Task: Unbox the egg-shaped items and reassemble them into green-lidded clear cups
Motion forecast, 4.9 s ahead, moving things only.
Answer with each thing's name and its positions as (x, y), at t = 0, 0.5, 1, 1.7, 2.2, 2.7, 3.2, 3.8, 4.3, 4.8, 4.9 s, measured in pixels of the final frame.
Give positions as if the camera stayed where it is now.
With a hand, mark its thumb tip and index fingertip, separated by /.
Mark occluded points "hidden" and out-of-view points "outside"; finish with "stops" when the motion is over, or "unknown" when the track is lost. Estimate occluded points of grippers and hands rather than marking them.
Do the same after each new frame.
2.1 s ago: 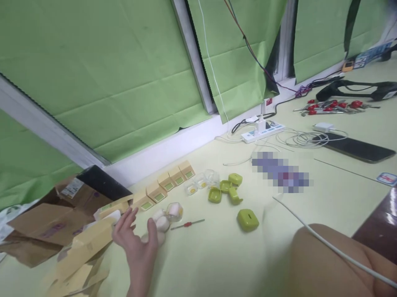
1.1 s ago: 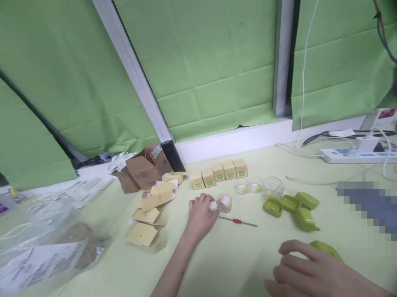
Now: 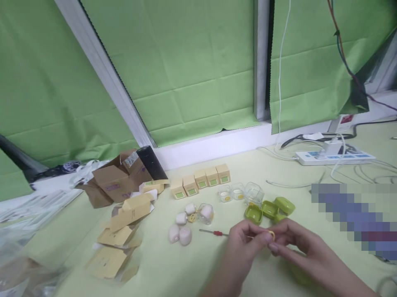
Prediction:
green plastic lid: (253, 214) (247, 224) (259, 257) (262, 254) (268, 257) (270, 265) (279, 275) (261, 240) stops
green plastic lid: (279, 219) (279, 219) (279, 219) (279, 219) (279, 219) (279, 219) (279, 219) (279, 219) (284, 213) (257, 258) (250, 270)
small yellow loop clip: (271, 235) (271, 224) (264, 243) hidden hidden hidden (257, 266) hidden hidden hidden hidden
left hand: (269, 233)/(265, 234) (250, 232)/(247, 230) (240, 235)/(256, 241) (251, 246)/(262, 248) (261, 258)/(268, 257) (267, 265)/(261, 267) (259, 273)/(249, 268) (210, 215)/(206, 203) (201, 216)/(202, 211) (198, 208)/(202, 208) (198, 206)/(202, 207)
right hand: (270, 243)/(267, 239) (274, 230)/(270, 224) (265, 244)/(263, 244) (271, 257)/(266, 260) (272, 256)/(269, 260) (275, 256)/(274, 258) (276, 284)/(266, 248) (282, 227)/(274, 218) (284, 227)/(277, 209) unknown

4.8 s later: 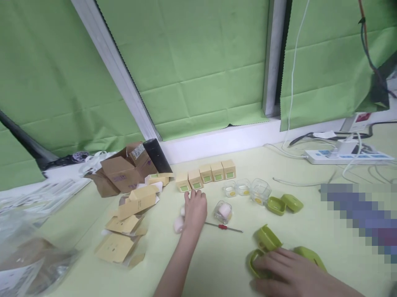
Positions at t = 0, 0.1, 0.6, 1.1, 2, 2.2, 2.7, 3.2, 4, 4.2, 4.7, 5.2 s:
green plastic lid: (263, 252) (256, 262) (266, 272) (264, 251) (270, 257) (271, 255) (270, 255) (280, 277) (269, 277) stops
green plastic lid: (292, 202) (292, 202) (292, 202) (292, 202) (292, 202) (292, 202) (292, 202) (292, 202) (292, 202) (292, 202) (295, 199) (261, 254)
small yellow loop clip: hidden hidden (275, 234) hidden hidden hidden hidden (279, 273) hidden hidden hidden hidden
left hand: (203, 200)/(207, 201) (203, 198)/(207, 200) (275, 262)/(264, 240) (275, 280)/(261, 236) (265, 254)/(267, 254) (268, 256)/(269, 257) (268, 255)/(274, 256) (275, 277)/(262, 271) (197, 208)/(201, 211) (197, 210)/(203, 215) (212, 217)/(216, 210) (258, 250)/(260, 240)

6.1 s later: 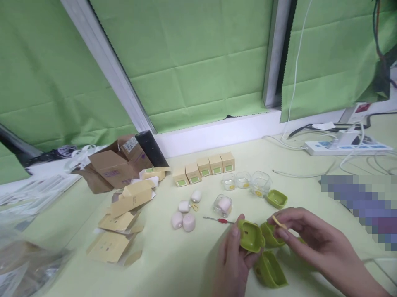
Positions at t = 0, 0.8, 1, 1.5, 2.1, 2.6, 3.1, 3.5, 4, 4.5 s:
green plastic lid: (251, 237) (261, 236) (264, 241) (267, 240) (276, 273) (226, 244) (216, 246) stops
small yellow loop clip: (279, 222) hidden hidden hidden (276, 267) (216, 234) stops
small yellow loop clip: (194, 207) (194, 207) (194, 207) (194, 207) (194, 207) (194, 207) hidden hidden hidden (311, 181)
left hand: (238, 226)/(242, 217) (253, 236)/(261, 240) (256, 238)/(263, 250) unknown
right hand: (279, 233)/(276, 225) (277, 242)/(264, 238) (279, 243)/(268, 245) (281, 247)/(272, 253) (277, 292)/(268, 246) (280, 208)/(276, 189) (278, 206)/(280, 206) (293, 200)/(288, 199) (298, 206)/(291, 203) (320, 194)/(317, 181)

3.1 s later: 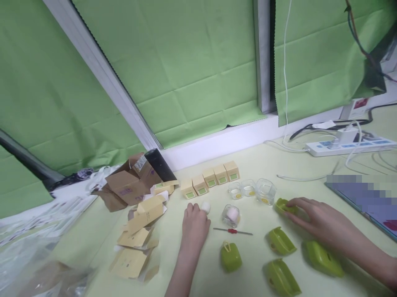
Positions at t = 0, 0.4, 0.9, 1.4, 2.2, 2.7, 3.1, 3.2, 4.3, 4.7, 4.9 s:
green plastic lid: (285, 207) (287, 210) (287, 210) (287, 210) (247, 220) (257, 241) (262, 238) (263, 239) (272, 245) (276, 229) (277, 225)
small yellow loop clip: hidden hidden hidden (313, 185) (285, 210) (279, 239) (279, 250) (282, 243) hidden hidden hidden
left hand: (205, 220)/(206, 221) (203, 219)/(209, 220) (206, 218)/(208, 218) (296, 200)/(291, 201) (236, 210)/(252, 209) (244, 236)/(249, 223) (261, 249)/(261, 230) unknown
right hand: (285, 212)/(287, 212) (295, 206)/(292, 205) (300, 212)/(293, 210) (318, 199)/(313, 187) (293, 218)/(279, 206) (276, 251)/(270, 247) (277, 254)/(268, 248) (278, 250)/(270, 244) (277, 245)/(270, 245) unknown

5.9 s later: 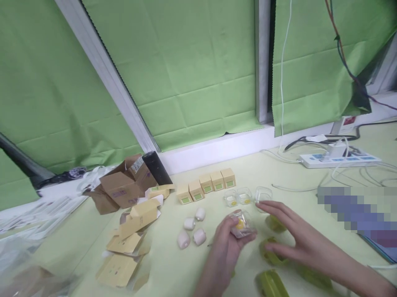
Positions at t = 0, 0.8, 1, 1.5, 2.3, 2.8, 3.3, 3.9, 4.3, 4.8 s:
green plastic lid: (315, 276) (315, 276) (315, 276) (315, 276) (246, 227) (264, 247) (267, 251) (277, 284) (281, 237) (234, 240)
pale pink egg-shaped item: (239, 229) (233, 227) (234, 221) (238, 218) (232, 218) (232, 218) (232, 218) (232, 218) (232, 218) (230, 215)
clear plastic cup: (241, 224) (255, 228) (257, 226) (264, 230) stops
small yellow loop clip: hidden (245, 228) (247, 223) (299, 230) (292, 219) (272, 248) (273, 252) (259, 272) (245, 257) (232, 242)
left hand: (238, 217)/(242, 211) (243, 216)/(239, 223) (248, 212)/(245, 222) (242, 222)/(240, 215) (240, 230)/(244, 214) (265, 261)/(262, 237) (258, 254)/(264, 247) (267, 279)/(259, 276) (241, 252)/(241, 238) (224, 246)/(226, 227)
right hand: (267, 240)/(257, 208) (261, 235)/(253, 219) (262, 234)/(253, 215) (301, 237)/(296, 234) (295, 230)/(285, 212) (275, 250)/(266, 249) (274, 254)/(268, 255) outside/(270, 266) (281, 256)/(274, 222) (233, 220)/(232, 216)

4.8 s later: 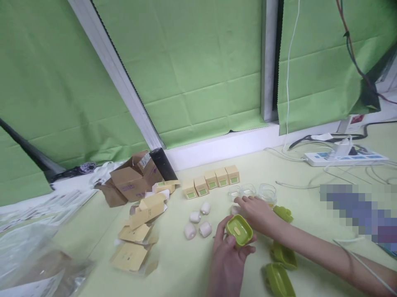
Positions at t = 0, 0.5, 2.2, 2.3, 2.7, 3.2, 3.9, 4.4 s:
green plastic lid: (239, 230) (250, 236) (259, 271) (259, 269) (259, 263) (263, 275) (215, 230) (214, 275)
pale pink egg-shaped item: (235, 209) (262, 225) (272, 272) (273, 270) (279, 290) (280, 288) (222, 230) (218, 284)
left hand: (231, 234)/(232, 218) (254, 244)/(245, 228) unknown
right hand: (238, 213)/(237, 209) (266, 229)/(260, 215) (274, 279)/(257, 256) (272, 276)/(257, 255) (278, 290)/(261, 280) (282, 287)/(261, 278) (281, 250)/(270, 225) (273, 255)/(264, 238)

